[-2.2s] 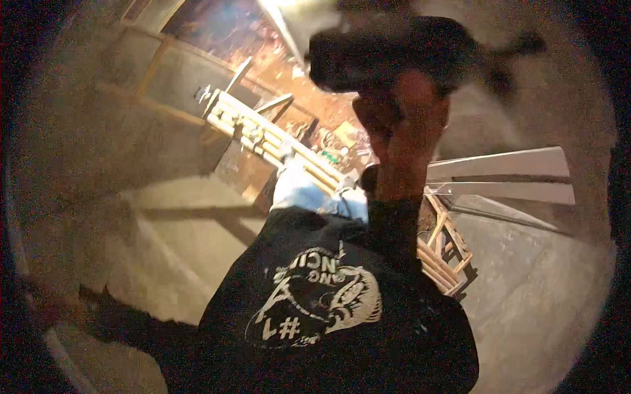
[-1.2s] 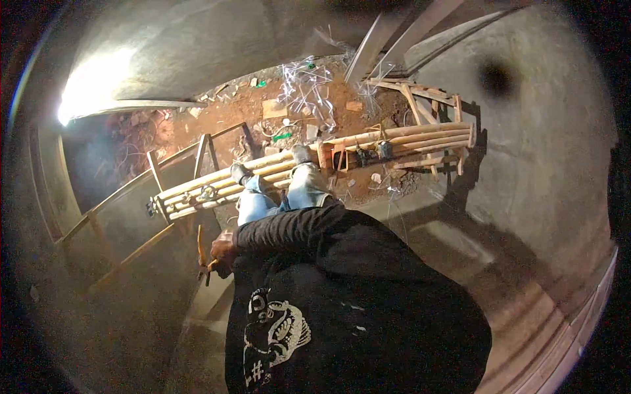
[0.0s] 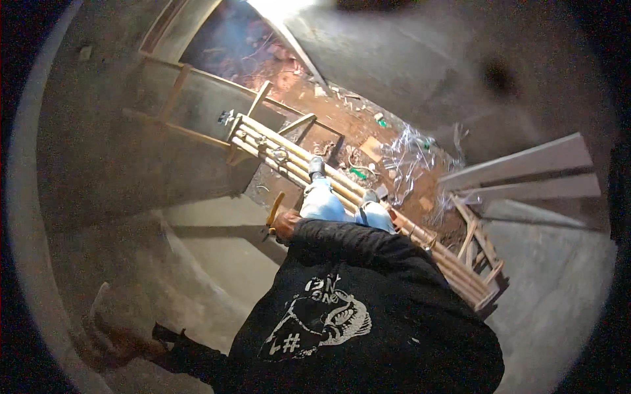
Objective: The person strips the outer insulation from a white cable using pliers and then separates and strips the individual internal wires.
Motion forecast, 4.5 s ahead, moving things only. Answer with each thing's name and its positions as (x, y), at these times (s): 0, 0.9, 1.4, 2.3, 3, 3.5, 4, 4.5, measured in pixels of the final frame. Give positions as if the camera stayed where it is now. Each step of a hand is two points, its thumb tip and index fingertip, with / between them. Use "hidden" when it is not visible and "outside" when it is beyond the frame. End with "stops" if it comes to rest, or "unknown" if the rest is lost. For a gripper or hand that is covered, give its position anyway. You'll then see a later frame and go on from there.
yellow-handled pliers: (272, 219) (275, 207) (273, 205) (290, 210) (305, 193) (302, 188) (337, 157) (356, 179)
white electrical cable: (94, 313) (126, 363) stops
left hand: (92, 328)/(75, 341) (137, 372)/outside (295, 231)/(293, 224) (301, 224)/(296, 215) (304, 215)/(298, 208) (310, 213)/(308, 205) (300, 209)/(307, 205) (333, 184)/(343, 194)
right hand: (290, 232)/(290, 227) (289, 226)/(289, 214) (286, 229)/(272, 207) (309, 206)/(296, 203) (307, 205)/(306, 198) (308, 196)/(315, 191) (354, 151)/(346, 168) (373, 167)/(366, 183)

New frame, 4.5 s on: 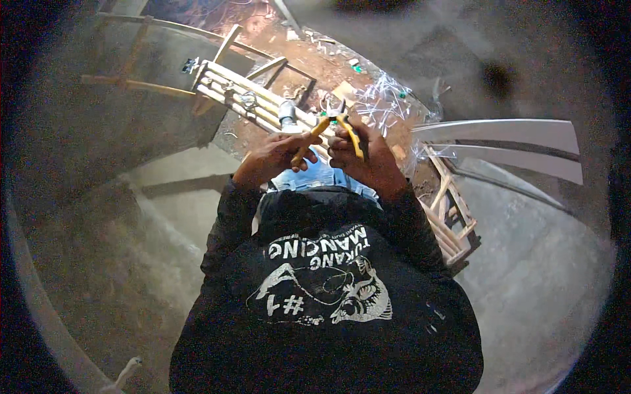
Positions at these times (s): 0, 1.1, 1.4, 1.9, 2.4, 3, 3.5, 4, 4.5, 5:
yellow-handled pliers: (333, 128) (355, 108) (293, 84) (212, 138) (69, 238) (53, 222) (48, 218) (47, 213) (43, 216) (50, 232)
left hand: (308, 133)/(318, 144) (297, 192)/(289, 171) (254, 305)/(257, 284) (121, 321)/(104, 319) (48, 292)/(46, 288) (34, 285)/(33, 278) unknown
right hand: (353, 115)/(344, 132) (348, 113)/(340, 109) (299, 99)/(288, 93) (216, 154)/(215, 148) (82, 242)/(58, 224) (75, 224)/(42, 205) (77, 225)/(34, 205) (73, 222)/(31, 197) (70, 224)/(28, 199) (63, 256)/(61, 233)

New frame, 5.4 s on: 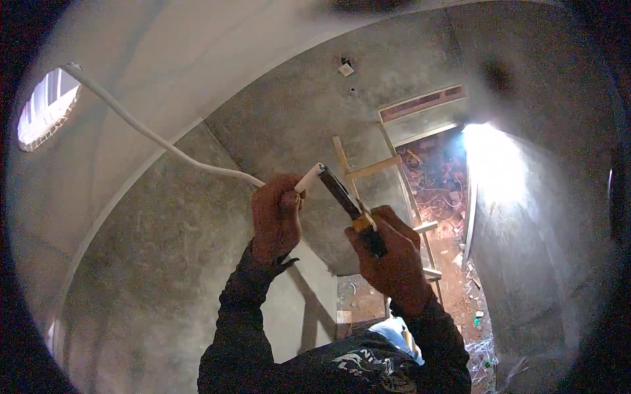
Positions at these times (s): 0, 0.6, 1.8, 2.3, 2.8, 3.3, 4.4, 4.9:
yellow-handled pliers: (357, 214) (367, 201) (342, 213) (351, 207) (370, 183) (383, 155) (413, 324) (414, 236)
left hand: (289, 188)/(300, 186) (294, 187)/(298, 185) (280, 191)/(296, 182) (290, 188)/(299, 185) (296, 183)/(297, 189) (308, 176)/(307, 183) (256, 209)/(252, 201) (290, 174)/(287, 168)
right hand: (351, 229)/(358, 220) (374, 217)/(383, 197) (328, 230)/(338, 218) (349, 216)/(365, 214) (378, 195)/(389, 179) (391, 159)/(402, 145) (418, 321)/(412, 317) (407, 244)/(407, 249)

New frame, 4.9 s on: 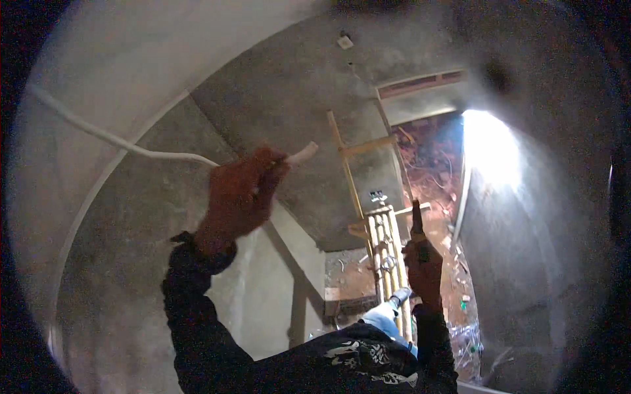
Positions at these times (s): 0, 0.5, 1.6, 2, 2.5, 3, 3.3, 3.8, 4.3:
yellow-handled pliers: (418, 234) (353, 217) (348, 211) (346, 209) (332, 240) (349, 204) (358, 172) (413, 164) (373, 218)
white electrical cable: (163, 155) (159, 182) (164, 181) (171, 180) (177, 141) (176, 127) (179, 131) (211, 145) (205, 134)
left hand: (283, 169)/(280, 162) (298, 192)/(292, 183) (305, 182)/(300, 175) (307, 182)/(302, 173) (282, 197)/(292, 180) (268, 182)/(291, 193) (287, 170)/(302, 185) (343, 183)/(335, 187) (332, 168)/(332, 166)
right hand: (411, 243)/(409, 247) (348, 233)/(355, 227) (339, 226)/(354, 227) (334, 222)/(345, 222) (347, 259)/(321, 256) (345, 224)/(348, 225) (364, 179)/(375, 176) (415, 168)/(423, 163) (377, 237)/(354, 248)

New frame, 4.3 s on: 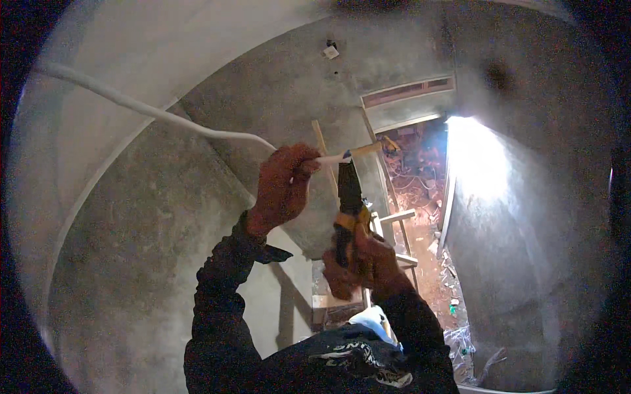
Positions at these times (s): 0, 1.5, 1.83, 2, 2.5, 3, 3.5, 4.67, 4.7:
yellow-handled pliers: (350, 209) (362, 188) (367, 190) (365, 188) (334, 231) (352, 189) (353, 185) (317, 216) (315, 215)
white electrical cable: (197, 129) (187, 144) (188, 143) (190, 137) (192, 114) (181, 127) (184, 132) (190, 110) (190, 107)
left hand: (311, 161)/(311, 160) (305, 156)/(303, 148) (301, 158)/(298, 148) (298, 159)/(296, 147) (301, 160)/(303, 152) (292, 149)/(294, 143) (300, 150)/(297, 141) (287, 154)/(293, 146) (285, 154)/(293, 145)
right hand: (354, 225)/(333, 239) (363, 202)/(378, 201) (371, 203)/(385, 193) (374, 201)/(384, 190) (335, 227)/(319, 234) (350, 201)/(361, 198) (358, 198)/(372, 192) (344, 223)/(316, 218) (336, 232)/(316, 216)

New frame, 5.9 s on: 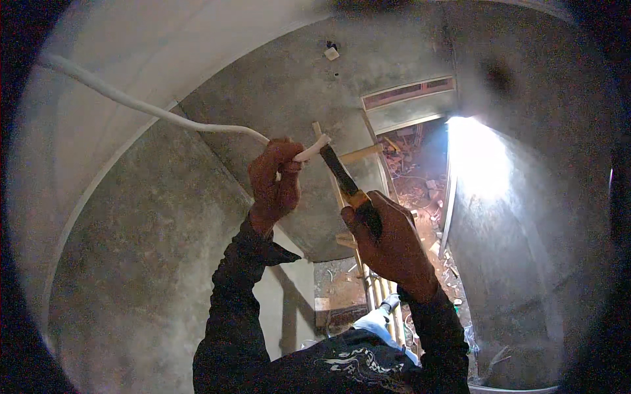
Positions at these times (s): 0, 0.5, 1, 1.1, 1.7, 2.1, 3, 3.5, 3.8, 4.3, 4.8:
yellow-handled pliers: (353, 193) (356, 192) (366, 175) (369, 163) (366, 194) (356, 229) (348, 211) (368, 138) (350, 199) (332, 199) (303, 231)
white electrical cable: (189, 124) (187, 126) (184, 144) (189, 154) (203, 112) (204, 95) (212, 87) (198, 82) (201, 86) (229, 115) (180, 148)
left hand: (294, 154)/(299, 147) (293, 152)/(294, 146) (311, 159)/(310, 155) (314, 159)/(313, 158) (325, 144)/(327, 139) (328, 147)/(331, 144) (316, 149)/(327, 146) (288, 138)/(299, 159) (302, 141)/(305, 154) (277, 139)/(274, 135) (250, 166)/(245, 157)
right hand: (348, 210)/(363, 214) (352, 206)/(369, 209) (377, 187)/(389, 179) (382, 173)/(394, 166) (356, 221)/(360, 230) (377, 226)/(347, 253) (355, 224)/(334, 240) (375, 147)/(381, 141) (358, 210)/(343, 232) (326, 227)/(319, 245) (312, 246)/(323, 246)

